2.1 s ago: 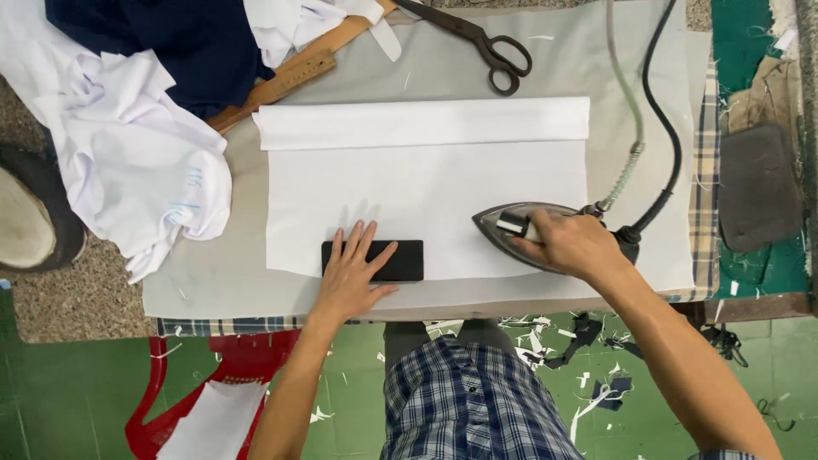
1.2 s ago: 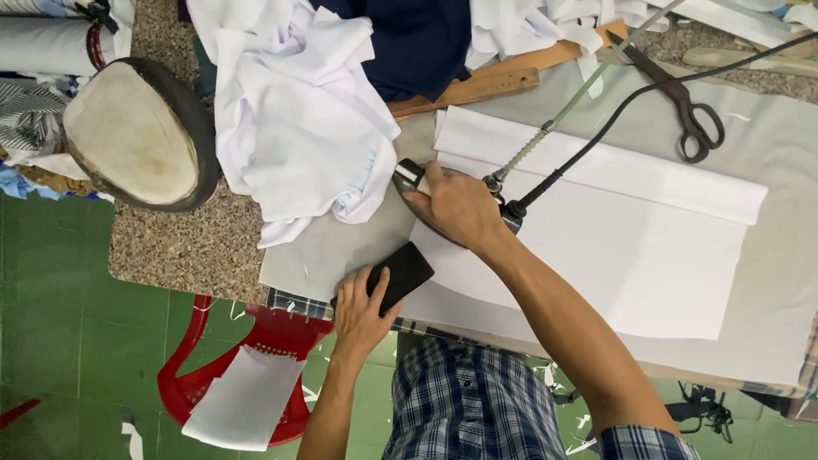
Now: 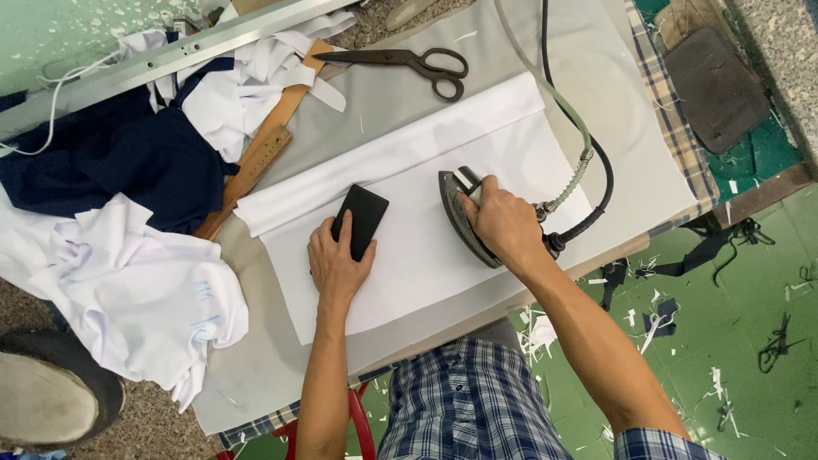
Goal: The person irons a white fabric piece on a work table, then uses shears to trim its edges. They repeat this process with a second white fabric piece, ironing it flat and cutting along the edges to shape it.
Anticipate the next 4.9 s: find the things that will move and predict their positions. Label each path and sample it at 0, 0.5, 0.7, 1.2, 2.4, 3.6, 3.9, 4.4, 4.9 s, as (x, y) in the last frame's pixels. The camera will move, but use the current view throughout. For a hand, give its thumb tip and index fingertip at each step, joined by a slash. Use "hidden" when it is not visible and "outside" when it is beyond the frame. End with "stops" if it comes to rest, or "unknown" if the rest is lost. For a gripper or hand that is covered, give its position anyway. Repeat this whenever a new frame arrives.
steam iron: (483, 220) (571, 186) (584, 180) (508, 249) (733, 85) (737, 77) stops
black rectangular pressing block: (353, 230) (369, 232) (416, 243) (323, 322) (630, 143) stops
white fabric piece with folded hem: (409, 211) (409, 211) (409, 211) (409, 211) (409, 211) (434, 227) (474, 195) (411, 193) (294, 272)
left hand: (373, 242)/(349, 212) (390, 242)/(367, 214) (431, 256)/(420, 225) (335, 341)/(324, 299) (620, 158)/(612, 128) (493, 155)/(498, 154) (477, 114)/(476, 93) (343, 328)/(313, 280) (200, 329)/(209, 278)
right hand: (462, 198)/(487, 202) (558, 167)/(583, 165) (572, 167)/(591, 156) (496, 288)/(501, 264) (761, 30)/(777, 43) (540, 180)/(539, 131) (556, 77)/(565, 38) (448, 215)/(501, 161) (424, 229)/(409, 200)

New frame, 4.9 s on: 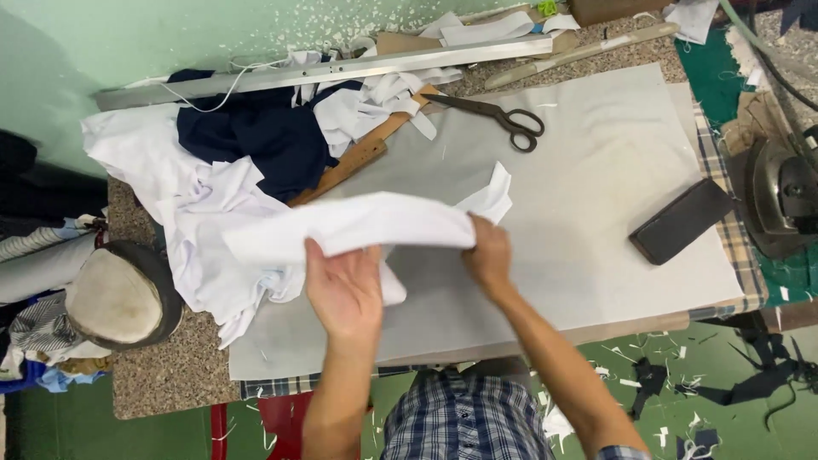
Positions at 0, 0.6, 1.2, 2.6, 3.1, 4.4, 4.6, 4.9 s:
white fabric piece with folded hem: (371, 230) (447, 220) (447, 264) (505, 277) (597, 305) (513, 277) (513, 279) (516, 283)
large tailor's shears: (496, 112) (496, 112) (496, 112) (556, 142) outside (736, 307) (713, 302) (708, 307)
left hand: (304, 233)/(318, 203) (325, 262)/(327, 257) (329, 317)/(320, 311) (589, 289)/(543, 278) (767, 303)/(718, 285) (606, 291)/(600, 288) stops
right hand: (477, 244)/(471, 213) (550, 284)/(537, 254) (563, 333)/(568, 292) (559, 173)/(559, 148) (814, 302)/(809, 311) (779, 327)/(751, 336) (759, 328)/(736, 337) (750, 338)/(732, 343)

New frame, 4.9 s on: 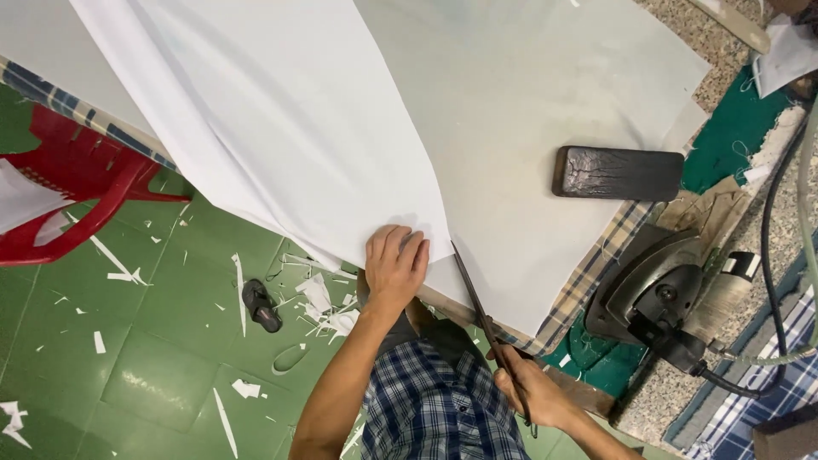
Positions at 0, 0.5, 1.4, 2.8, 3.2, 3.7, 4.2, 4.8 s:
white fabric piece with folded hem: (281, 121) (279, 109) (283, 101) (279, 98) (275, 95) (268, 97) (267, 95) (260, 93)
large tailor's shears: (487, 323) (479, 316) (473, 303) (456, 279) (448, 262) (451, 262) (448, 238) (444, 221)
left hand: (424, 238)/(421, 233) (423, 238)/(421, 232) (447, 250)/(444, 248) stops
right hand: (494, 371)/(482, 363) (480, 368)/(480, 367) (486, 360)/(467, 354) (462, 337)/(453, 334) (452, 324)/(447, 304) (460, 323)/(449, 301) (454, 299)/(452, 295) (456, 279)/(456, 287)

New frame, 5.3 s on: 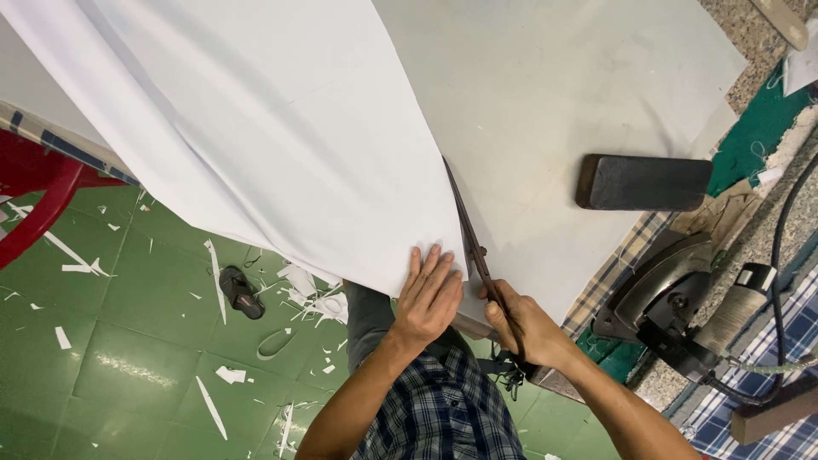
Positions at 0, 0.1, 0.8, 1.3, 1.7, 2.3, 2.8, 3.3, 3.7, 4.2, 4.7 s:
white fabric piece with folded hem: (262, 132) (260, 133) (258, 130) (256, 126) (260, 130) (250, 125) (255, 122) (247, 108) (249, 110) stops
large tailor's shears: (477, 253) (479, 254) (493, 236) (490, 302) (479, 280) (496, 272) (508, 313) (490, 321) (465, 280) (463, 276) (459, 257)
left hand: (460, 277)/(462, 272) (460, 277)/(462, 273) (458, 275)/(462, 272) (459, 270)/(461, 272) (461, 274)/(461, 273) (475, 283)/(460, 265) (450, 286)/(418, 230) (442, 261)/(439, 237) (439, 263)/(439, 238) (439, 265)/(438, 236) (441, 270)/(438, 237)
right hand: (487, 299)/(480, 308) (487, 300)/(481, 308) (493, 284)/(484, 289) (500, 355)/(485, 342) (480, 337)/(477, 330) (492, 327)/(482, 317) (520, 369)/(502, 354) (504, 370)/(484, 359) (471, 332)/(466, 335) (466, 329)/(462, 328) (462, 314)/(457, 304)

